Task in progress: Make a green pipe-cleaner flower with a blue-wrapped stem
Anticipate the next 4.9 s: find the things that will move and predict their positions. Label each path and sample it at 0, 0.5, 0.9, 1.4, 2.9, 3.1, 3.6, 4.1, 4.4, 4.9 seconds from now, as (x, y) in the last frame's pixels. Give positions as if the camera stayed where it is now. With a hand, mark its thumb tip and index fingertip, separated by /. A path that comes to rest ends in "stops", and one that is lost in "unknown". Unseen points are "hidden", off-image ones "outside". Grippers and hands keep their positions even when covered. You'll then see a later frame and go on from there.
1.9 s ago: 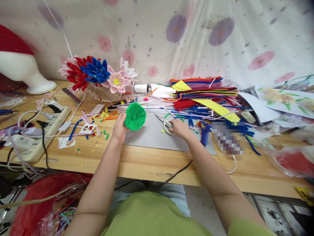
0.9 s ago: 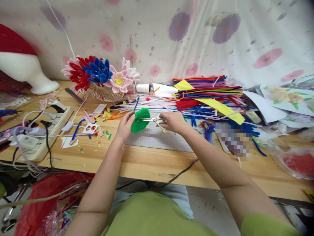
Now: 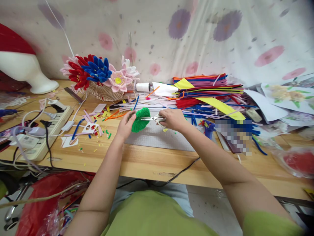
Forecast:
green pipe-cleaner flower: (141, 120) (141, 121) (140, 121) (140, 121) (137, 119) (133, 117) (134, 109) (136, 112) stops
white-handled scissors: (155, 119) (156, 118) (157, 118) (156, 117) (162, 119) (172, 113) (167, 121) (173, 124) stops
left hand: (136, 114)/(137, 112) (136, 114)/(138, 112) (136, 114)/(137, 112) (136, 114)/(137, 111) (128, 112)/(132, 111) (120, 110)/(128, 109) (124, 109)/(128, 104) (131, 115)/(133, 108) (131, 119)/(133, 110) (131, 119)/(134, 111)
right hand: (159, 122)/(160, 117) (161, 119)/(160, 116) (161, 119)/(161, 116) (161, 119)/(160, 115) (166, 120)/(167, 117) (173, 118)/(176, 114) (164, 115)/(164, 113) (142, 112)/(143, 111) stops

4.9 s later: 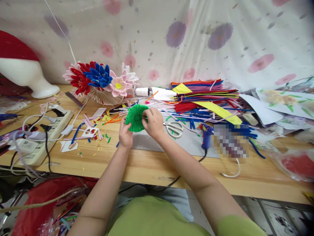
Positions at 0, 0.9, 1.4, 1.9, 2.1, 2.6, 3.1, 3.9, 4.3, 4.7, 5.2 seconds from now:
green pipe-cleaner flower: (136, 118) (136, 117) (137, 118) (136, 118) (136, 118) (136, 119) (137, 119) (135, 118) (133, 118) (134, 120) (141, 129)
left hand: (131, 123)/(134, 115) (130, 124)/(128, 115) (133, 126)/(130, 117) (130, 124)/(128, 115) (132, 125)/(131, 116) (132, 125)/(130, 117) (133, 125)/(132, 117) (129, 124)/(128, 117) (127, 126)/(125, 117) (128, 126)/(127, 117) (134, 137)/(141, 128)
right hand: (144, 117)/(142, 116) (144, 118)/(142, 118) (141, 118)/(140, 118) (144, 118)/(143, 118) (141, 117)/(140, 117) (143, 117)/(142, 117) (141, 118)/(140, 118) (140, 124)/(140, 124) (159, 127)/(156, 129) (137, 135)/(136, 133) (153, 127)/(154, 127)

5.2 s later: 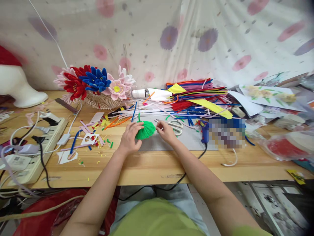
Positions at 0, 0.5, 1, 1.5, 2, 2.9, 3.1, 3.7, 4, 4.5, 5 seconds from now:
green pipe-cleaner flower: (145, 130) (146, 136) (147, 136) (147, 135) (148, 136) (144, 131) (135, 118) (154, 102) (147, 105) (142, 107) (142, 107)
left hand: (138, 139)/(144, 129) (141, 130)/(135, 120) (146, 131)/(143, 122) (148, 132)/(142, 122) (148, 131)/(141, 122) (145, 123)/(141, 115) (144, 116)/(143, 106) (148, 120)/(149, 118) (142, 124)/(141, 133) (144, 119)/(146, 129) (147, 117)/(149, 121)
right hand: (155, 127)/(157, 127) (164, 124)/(164, 128) (150, 128)/(151, 125) (159, 130)/(158, 124) (145, 125)/(144, 126) (152, 138)/(148, 134) (158, 141)/(158, 143) (159, 119)/(158, 122) (156, 121)/(154, 123) (152, 122)/(150, 124) (151, 123)/(150, 124)

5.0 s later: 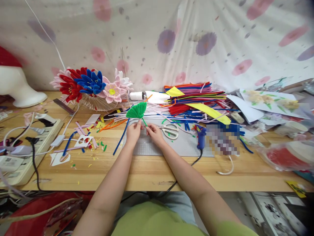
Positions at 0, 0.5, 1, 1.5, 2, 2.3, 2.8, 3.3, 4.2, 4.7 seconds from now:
green pipe-cleaner flower: (137, 111) (132, 109) (131, 110) (129, 105) (131, 106) stops
left hand: (142, 121)/(144, 125) (141, 116)/(141, 119) (134, 115)/(137, 118) (134, 114)/(136, 113) (136, 115)/(138, 115) stops
right hand: (146, 127)/(145, 128) (161, 117)/(161, 118) (174, 104)/(171, 105) (171, 100)/(170, 99) (169, 100)/(169, 102) (165, 101)/(164, 100) (179, 104)/(179, 100) (180, 98)/(175, 97) (176, 111)/(174, 111) (179, 110)/(177, 109)

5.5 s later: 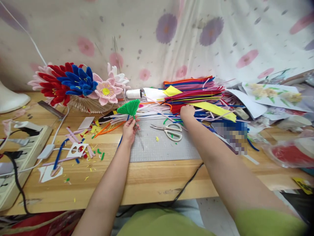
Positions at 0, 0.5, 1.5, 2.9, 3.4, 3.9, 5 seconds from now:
green pipe-cleaner flower: (130, 108) (128, 102) (129, 111) (134, 112) (135, 113) (135, 111) (139, 112)
long blue pipe cleaner: (120, 141) (132, 136) (162, 124) (167, 133) (172, 142) stops
left hand: (136, 119)/(136, 117) (134, 117)/(134, 114) (131, 120)/(132, 127) (136, 123)/(134, 125) (136, 122)/(136, 124) (139, 123)/(137, 121) (143, 127)/(141, 123)
right hand: (183, 109)/(183, 109) (152, 113)/(149, 112) (155, 122)/(155, 125) (141, 120)/(140, 122) (147, 129)/(149, 128) (202, 142)/(210, 148) (201, 134)/(201, 132)

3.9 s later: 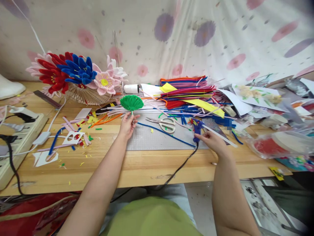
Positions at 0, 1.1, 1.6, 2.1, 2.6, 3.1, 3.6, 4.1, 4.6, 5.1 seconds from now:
green pipe-cleaner flower: (132, 103) (135, 104) (135, 105) (135, 105) (135, 104) (135, 104) (133, 104) (131, 105) (139, 108) (139, 107)
smartphone with white cable: (214, 130) (214, 130) (214, 130) (216, 131) (218, 133) (214, 127) (217, 137) stops
left hand: (135, 114)/(133, 113) (139, 118)/(136, 115) (138, 118)/(137, 115) (138, 118)/(137, 115) (138, 118)/(137, 115) (138, 118)/(137, 114) (136, 117)/(135, 114) (133, 116)/(133, 115) (140, 118)/(139, 118) (139, 119)/(139, 119)
right hand: (192, 134)/(199, 139) (193, 128)/(192, 126) (199, 133)/(203, 127) unknown

